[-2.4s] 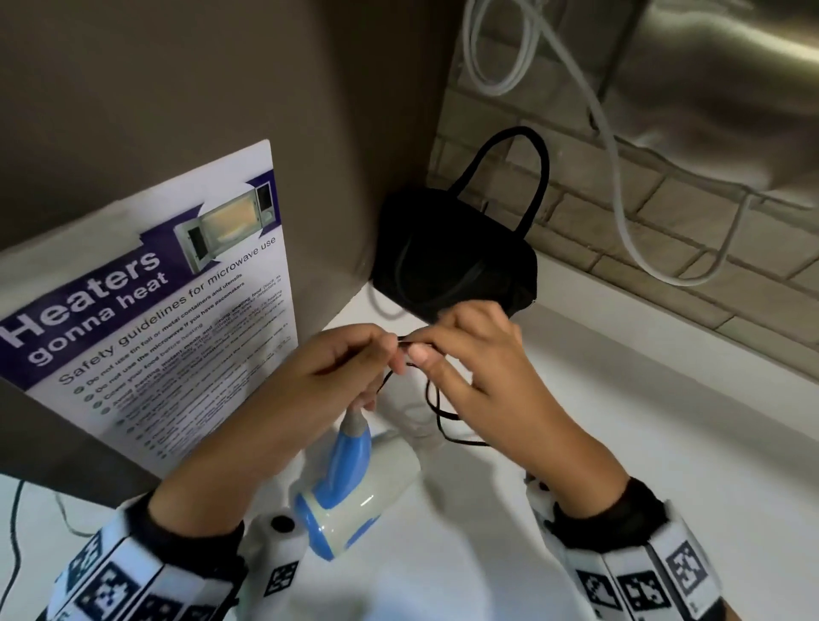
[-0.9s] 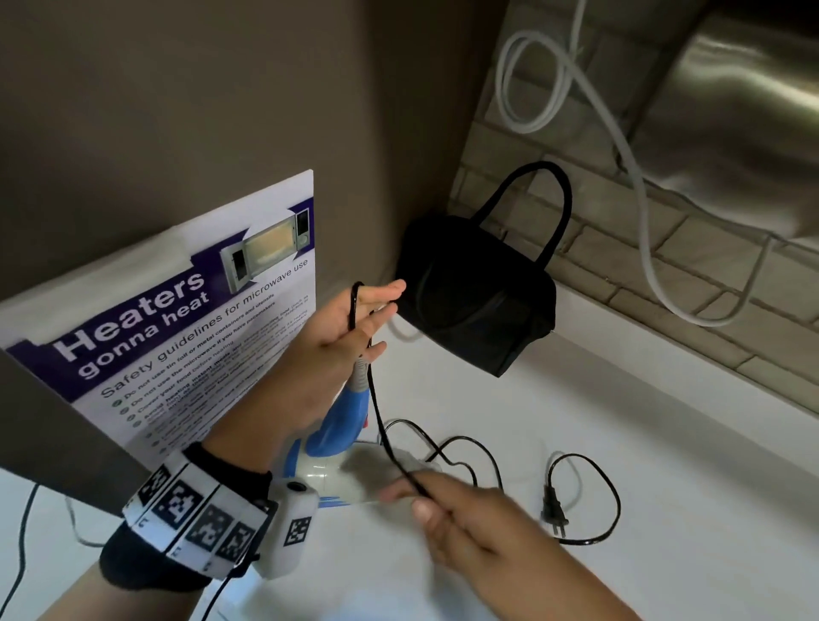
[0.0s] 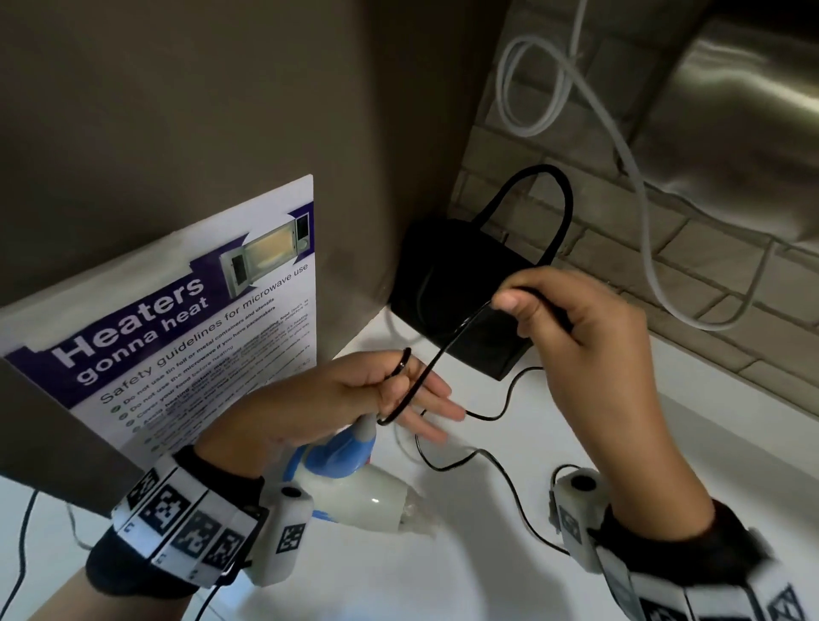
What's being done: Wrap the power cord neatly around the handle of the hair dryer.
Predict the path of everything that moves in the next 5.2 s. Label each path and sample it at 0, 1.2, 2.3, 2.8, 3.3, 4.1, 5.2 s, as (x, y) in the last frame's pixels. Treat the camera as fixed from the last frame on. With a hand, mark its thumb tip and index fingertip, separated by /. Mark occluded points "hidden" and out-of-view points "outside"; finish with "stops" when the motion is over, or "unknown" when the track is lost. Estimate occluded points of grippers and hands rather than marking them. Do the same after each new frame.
white and blue hair dryer with black cord: (348, 481) (347, 482) (357, 512) (355, 493) (355, 492) (360, 507) (350, 519)
left hand: (408, 379)/(439, 392) (391, 368)/(404, 315) (429, 387)/(438, 420) (393, 348)/(426, 335) (392, 345)/(424, 342) (425, 371)/(424, 418) (397, 362)/(392, 414)
right hand: (496, 295)/(488, 302) (412, 467)/(412, 470) (419, 439)/(401, 463) (437, 505)/(409, 492) (503, 462)/(492, 460) (416, 370)/(418, 396) (438, 368)/(435, 411)

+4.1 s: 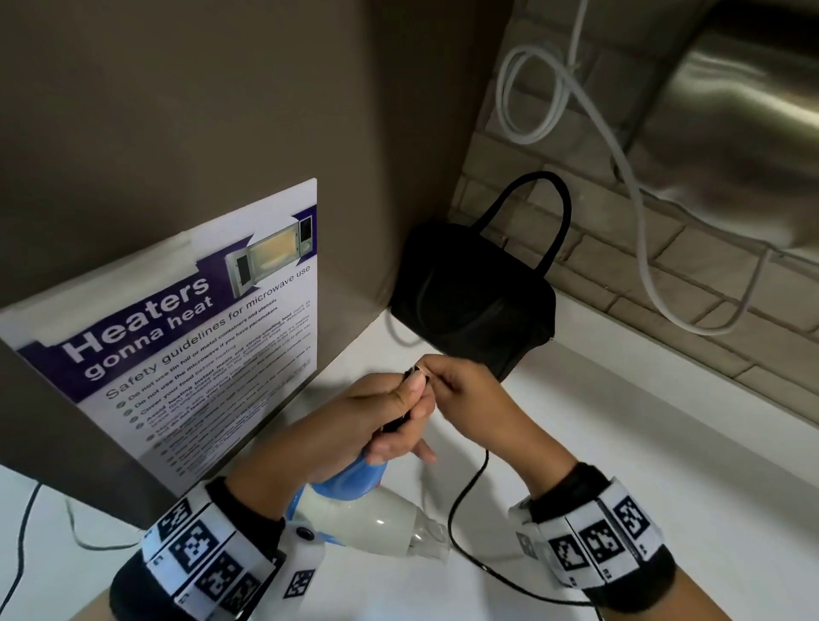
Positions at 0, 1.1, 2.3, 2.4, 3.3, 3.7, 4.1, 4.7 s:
white and blue hair dryer with black cord: (358, 505) (349, 515) (359, 518) (358, 519) (354, 514) (355, 524) (359, 543) (354, 518)
left hand: (424, 371)/(422, 418) (397, 362)/(392, 413) (412, 356)/(420, 398) (415, 363)/(429, 403) (411, 370)/(408, 408) (405, 372)/(405, 407) (389, 371)/(394, 405) (390, 347)/(406, 380)
right hand: (416, 371)/(417, 396) (437, 369)/(434, 410) (483, 368)/(470, 391) (475, 339)/(469, 364) (444, 368)/(410, 397) (432, 377)/(411, 397) (459, 446)/(423, 417) (428, 606)/(405, 579)

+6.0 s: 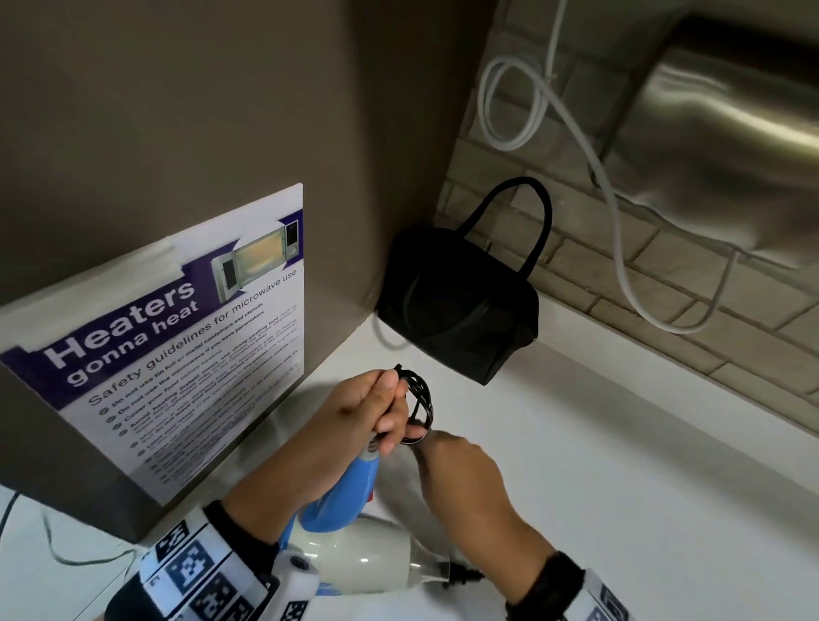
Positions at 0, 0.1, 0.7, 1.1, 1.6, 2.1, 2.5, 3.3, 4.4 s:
white and blue hair dryer with black cord: (348, 530) (346, 527) (348, 530) (347, 533) (346, 526) (334, 518) (349, 526) stops
left hand: (401, 368)/(406, 402) (391, 367)/(405, 395) (403, 378)/(397, 416) (397, 371)/(392, 412) (383, 362)/(394, 391) (350, 344)/(375, 344) (384, 359)/(420, 369) (393, 363)/(419, 395) (394, 362)/(394, 395)
right hand: (431, 449)/(412, 438) (434, 467)/(409, 431) (437, 384)/(409, 416) (440, 388)/(429, 417) (419, 431)/(395, 428) (407, 565)/(390, 523) (418, 411)/(411, 415) (431, 398)/(433, 421) (455, 461)/(438, 477)

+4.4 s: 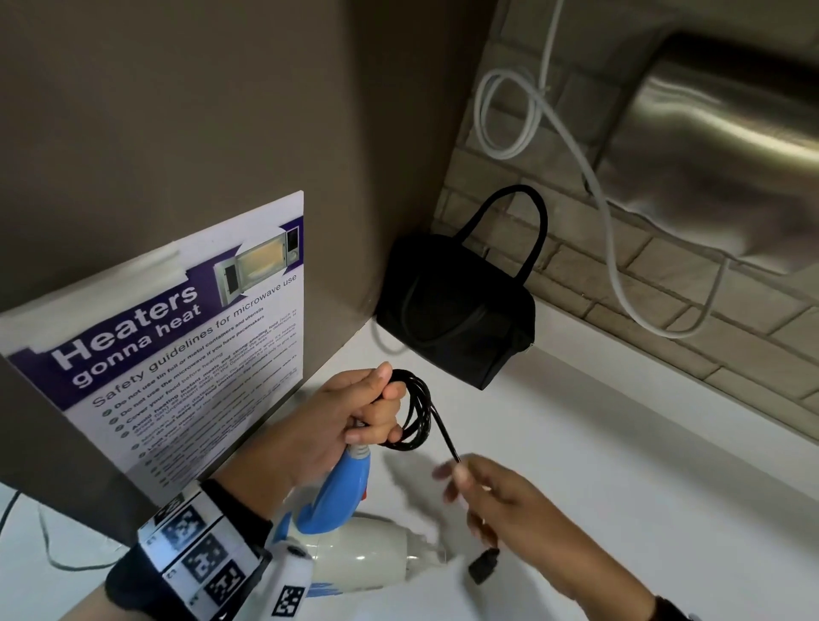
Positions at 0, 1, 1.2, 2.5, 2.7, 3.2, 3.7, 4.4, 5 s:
left hand: (392, 365)/(392, 398) (412, 373)/(401, 413) (399, 359)/(393, 399) (391, 356)/(390, 396) (401, 361)/(397, 403) (405, 367)/(399, 409) (407, 367)/(402, 409) (403, 362)/(401, 404) (399, 362)/(399, 401)
right hand: (453, 464)/(436, 480) (455, 427)/(448, 455) (469, 440)/(453, 467) (503, 410)/(491, 428) (488, 377)/(471, 378) (446, 402)/(436, 378) (436, 395)/(433, 381) (409, 406)/(406, 398) (439, 390)/(424, 375)

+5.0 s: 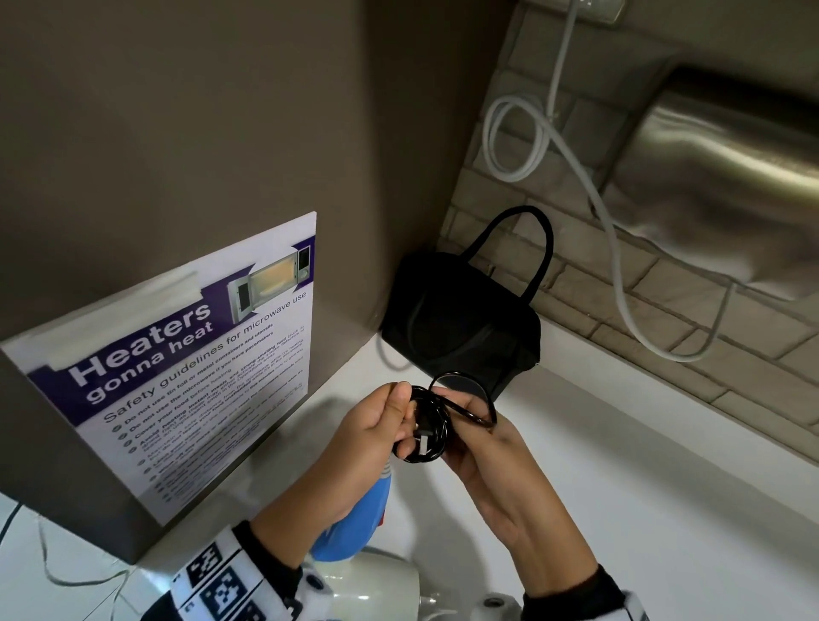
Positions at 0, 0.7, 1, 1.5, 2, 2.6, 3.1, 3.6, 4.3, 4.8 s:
white and blue hair dryer with black cord: (356, 560) (371, 518) (382, 511) (383, 511) (383, 506) (373, 505) (376, 513) (375, 520) (378, 523) (380, 529)
left hand: (406, 381)/(405, 421) (408, 361)/(415, 401) (421, 360)/(430, 394) (416, 362)/(432, 394) (414, 360)/(415, 400) (410, 351)/(401, 392) (417, 353)/(399, 398) (421, 362)/(396, 400) (419, 364)/(420, 402) (413, 361)/(422, 396)
right hand: (445, 410)/(430, 395) (428, 440)/(439, 391) (444, 421)/(452, 381) (432, 418)/(459, 393) (441, 451)/(427, 423) (555, 463)/(556, 434) (442, 484)/(390, 508) (510, 483)/(503, 502) (483, 406)/(479, 381) (464, 405)/(462, 384)

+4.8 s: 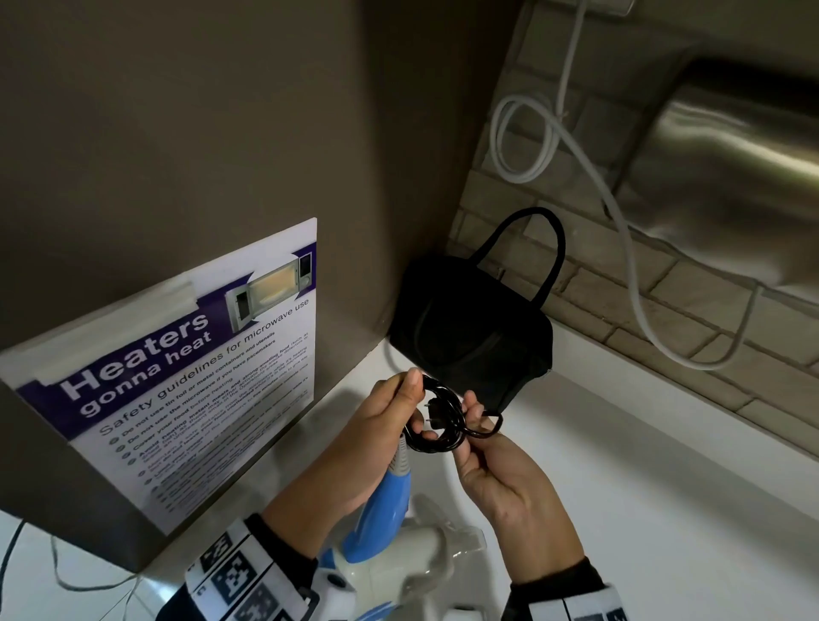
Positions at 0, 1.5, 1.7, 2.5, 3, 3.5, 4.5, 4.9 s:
white and blue hair dryer with black cord: (384, 545) (377, 540) (377, 534) (383, 520) (388, 515) (386, 518) (394, 528) (396, 517)
left hand: (417, 371)/(428, 406) (416, 362)/(421, 365) (414, 359)/(417, 367) (442, 366)/(407, 372) (445, 366)/(416, 366) (431, 357)/(424, 359) (445, 372)/(444, 389) (420, 354)/(419, 366)
right hand: (472, 415)/(469, 393) (419, 478)/(386, 468) (423, 535)/(410, 497) (457, 535)/(436, 575) (472, 459)/(450, 481) (465, 431)/(448, 408) (448, 418)/(431, 390) (432, 390)/(429, 363)

